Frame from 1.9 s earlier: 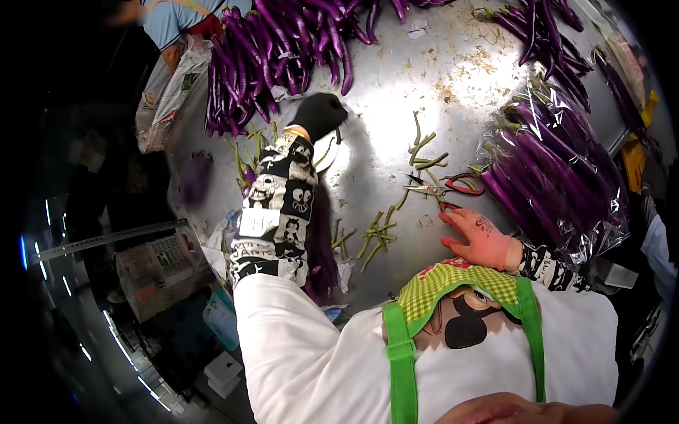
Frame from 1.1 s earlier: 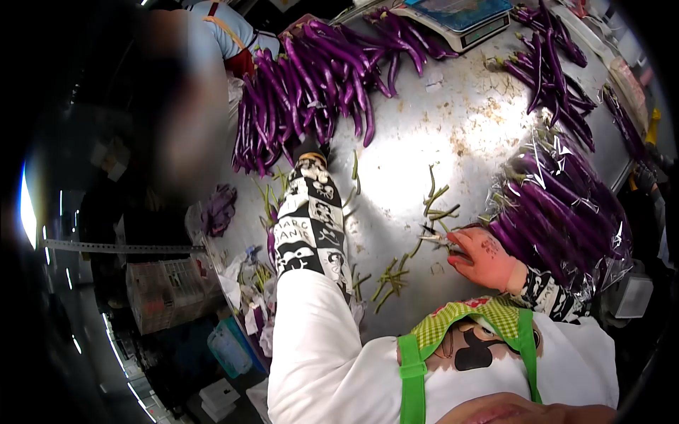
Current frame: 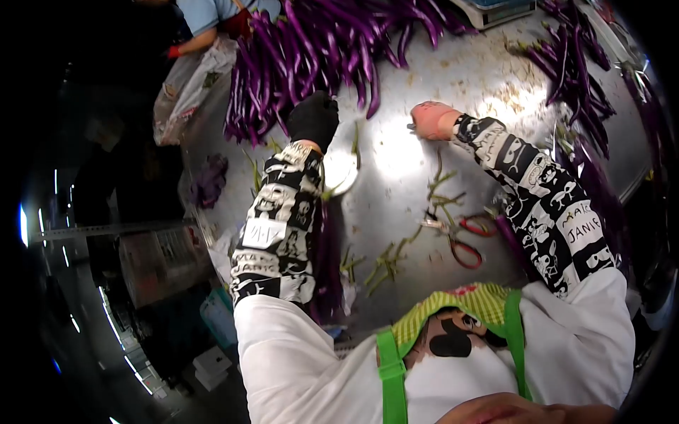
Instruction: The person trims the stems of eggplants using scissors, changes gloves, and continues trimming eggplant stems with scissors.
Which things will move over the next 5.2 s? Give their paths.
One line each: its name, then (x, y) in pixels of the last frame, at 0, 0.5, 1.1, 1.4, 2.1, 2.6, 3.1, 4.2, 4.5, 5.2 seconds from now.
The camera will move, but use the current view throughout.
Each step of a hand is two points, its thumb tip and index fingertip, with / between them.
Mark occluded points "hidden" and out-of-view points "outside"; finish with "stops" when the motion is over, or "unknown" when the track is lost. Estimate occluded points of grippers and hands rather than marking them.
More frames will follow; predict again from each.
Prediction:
red-handled scissors: (456, 233) (456, 233) (456, 233) (465, 250) (462, 284) (475, 278) (467, 271) (468, 271) (465, 271) (463, 310)
bunch of three purple eggplants: hidden (296, 246) (296, 246) (291, 241) (318, 260) (405, 275) (407, 273) (396, 273) (388, 283) (386, 269)
small paper scrap: (414, 125) (378, 239) (378, 239) (378, 239) (378, 239) (378, 239) (378, 239) (378, 239) hidden hidden
crumpled newspaper piece: hidden hidden hidden hidden hidden (343, 331) (346, 331) (332, 332) (353, 328) (407, 312)
left hand: (336, 106)/(330, 106) (385, 301)/(366, 277) (287, 260)/(254, 260) (306, 258)/(273, 256) (324, 288)/(300, 277) (401, 295)/(387, 287) (406, 294)/(388, 287) (389, 296)/(384, 288) (376, 299)/(378, 291) (390, 284)/(390, 272)
right hand: (415, 127)/(420, 123) (415, 272)/(400, 251) (475, 251)/(469, 223) (468, 271)/(467, 240) (455, 298)/(453, 275) (465, 285)/(469, 265) (460, 272)/(463, 253) (461, 273)/(465, 276) (457, 265)/(460, 261) (394, 304)/(386, 273)

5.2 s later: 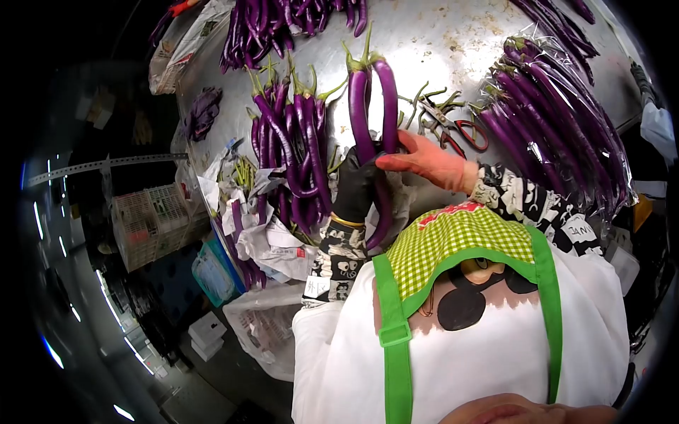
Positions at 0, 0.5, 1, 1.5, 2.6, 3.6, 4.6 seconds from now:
bunch of three purple eggplants: (373, 138) (381, 139) (391, 141) (383, 161) (388, 143) (367, 143) (379, 108)
crumpled newspaper piece: (399, 196) (415, 192) (413, 182) (396, 184) (396, 180) (391, 181) (388, 206)
left hand: (379, 160)/(379, 150) (396, 163)/(378, 155) (344, 158)/(354, 153) (358, 171)/(358, 161) (377, 171)/(386, 168) (364, 169)/(366, 157) (399, 132)/(377, 121)
right hand: (382, 160)/(373, 143) (409, 117)/(402, 117) (417, 121)/(408, 120) (403, 112)/(391, 110) (398, 134)/(381, 118) (396, 149)/(395, 151) (390, 185)/(388, 183)

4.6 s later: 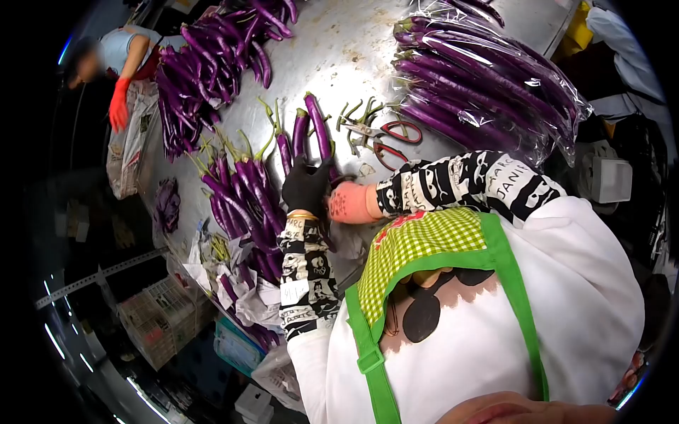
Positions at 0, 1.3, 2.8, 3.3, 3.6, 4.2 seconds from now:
red-handled scissors: (384, 138) (368, 140) (357, 180) (399, 152) (390, 137) (321, 163)
bunch of three purple eggplants: (304, 148) (291, 163) (307, 238) (267, 234) (271, 223) (259, 236)
crumpled newspaper piece: (345, 235) (333, 261) (333, 261) (333, 261) (333, 261) hidden
left hand: (330, 163)/(309, 161) (310, 174)/(267, 170) (305, 266)/(311, 225) (274, 249)/(266, 219) (287, 238)/(275, 211) (249, 256)/(255, 225)
right hand: (344, 214)/(342, 212) (394, 155)/(384, 132) (359, 192)/(362, 184) (397, 161)/(399, 146) (395, 146)/(399, 136) (346, 171)/(334, 148)

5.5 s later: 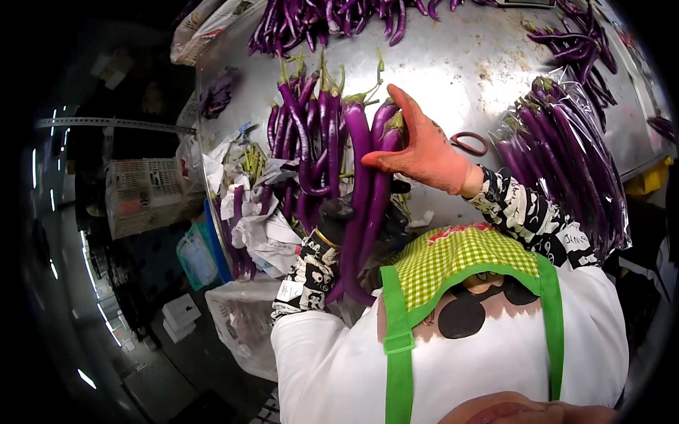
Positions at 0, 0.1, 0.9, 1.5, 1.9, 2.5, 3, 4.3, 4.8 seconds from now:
red-handled scissors: (465, 143) (465, 143) (465, 143) (465, 143) (465, 143) (465, 143) (465, 143) (465, 143) (437, 147)
bunch of three purple eggplants: (368, 191) (369, 196) (385, 198) (388, 194) (396, 191) (355, 157) (352, 118) outside hidden
left hand: (379, 150)/(381, 127) (387, 156)/(387, 133) (399, 185)/(395, 158) (403, 179)/(398, 153) (407, 168)/(403, 145) (358, 141)/(365, 126) (362, 116)/(365, 100) (302, 137)/(286, 135) (316, 144)/(296, 133)
right hand: (372, 161)/(388, 93) (375, 163)/(391, 101) (400, 114)/(407, 142) (402, 116)/(414, 141) (414, 100)/(414, 115) (407, 125)/(402, 121) (349, 172)/(353, 150) outside (469, 179)/(471, 149)

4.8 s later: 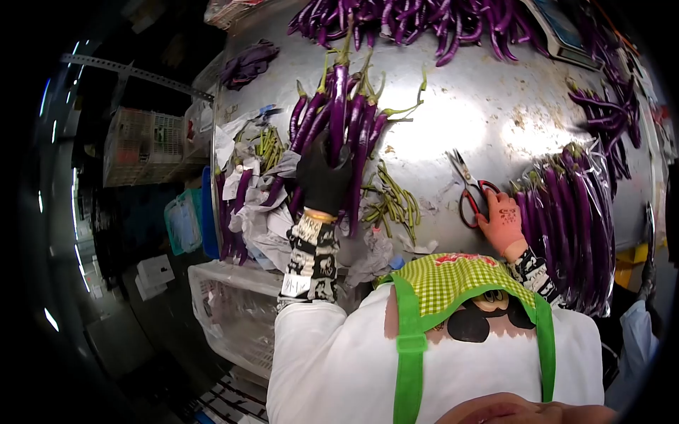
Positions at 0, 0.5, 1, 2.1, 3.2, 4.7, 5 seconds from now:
red-handled scissors: (472, 191) (484, 229) (514, 287) (364, 308) (437, 239) (484, 224) (486, 218)
long curved purple eggplant: (337, 117) (379, 173) (416, 202) (422, 220) (318, 201) (408, 201) (410, 203)
left hand: (347, 150)/(329, 133) (368, 203)/(359, 184) (400, 231)/(398, 209) (406, 244)/(402, 219) (306, 211)/(327, 192) (388, 230)/(395, 214) (393, 231)/(399, 215)
right hand: (480, 216)/(489, 189) (478, 224)/(476, 199) (471, 181)/(457, 170) (445, 193)/(445, 179) (455, 201)/(454, 192) (459, 199)/(458, 191) (465, 196)/(457, 202)

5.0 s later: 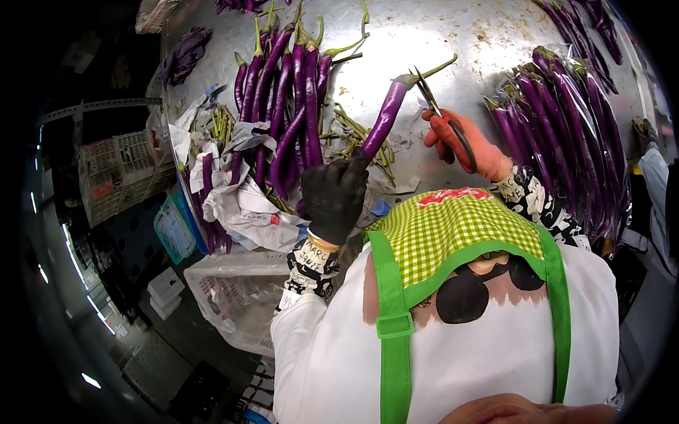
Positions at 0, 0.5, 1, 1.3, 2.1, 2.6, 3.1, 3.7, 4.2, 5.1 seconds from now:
red-handled scissors: (443, 119) (449, 129) (452, 130) (448, 127) (458, 107) (448, 126) (447, 107) (473, 113) (470, 117) (454, 130)
long curved purple eggplant: (373, 141) (389, 152) (364, 144) stops
pair of purple eggplants: (315, 101) (315, 101) (308, 91) (305, 106) (333, 142) (347, 153) (359, 156) (408, 148) (416, 156) (416, 156)
pair of slender purple eggplants: hidden hidden hidden hidden (307, 103) (307, 103) (307, 103) (307, 103) (307, 103) (323, 115)
left hand: (361, 176)/(362, 157) (379, 159)/(353, 139) (312, 125)/(287, 108) (310, 128)/(293, 117) (330, 164)/(332, 145) (335, 187)/(340, 159) (345, 192)/(342, 166) (402, 171)/(391, 148) (328, 132)/(291, 117) (329, 139)/(301, 116)
right hand: (433, 119)/(428, 130) (432, 127)/(442, 143) (435, 131)/(450, 145) (430, 127)/(442, 135) (444, 109)/(448, 94) (441, 129)/(445, 124) (440, 119)/(426, 107) (466, 117)/(471, 112) (461, 122)/(463, 111) (444, 139)/(444, 115)

